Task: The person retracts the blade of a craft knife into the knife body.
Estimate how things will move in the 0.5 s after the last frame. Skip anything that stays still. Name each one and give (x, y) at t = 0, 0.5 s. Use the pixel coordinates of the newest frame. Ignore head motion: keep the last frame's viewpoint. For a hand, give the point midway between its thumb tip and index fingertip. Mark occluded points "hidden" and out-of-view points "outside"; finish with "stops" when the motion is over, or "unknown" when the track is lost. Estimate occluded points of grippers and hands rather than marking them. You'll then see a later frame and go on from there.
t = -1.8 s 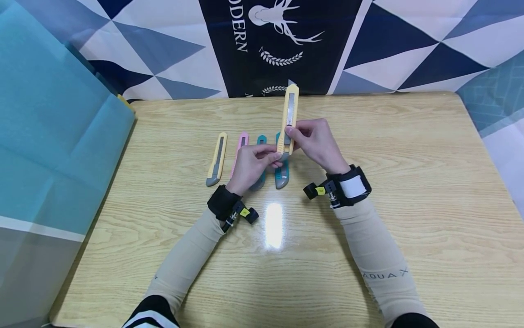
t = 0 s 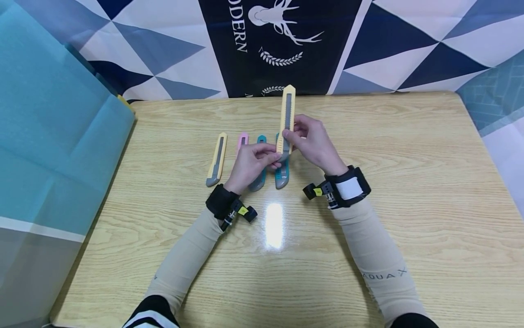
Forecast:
large yellow craft knife: (287, 122) (297, 131)
right hand: (293, 128) (308, 126)

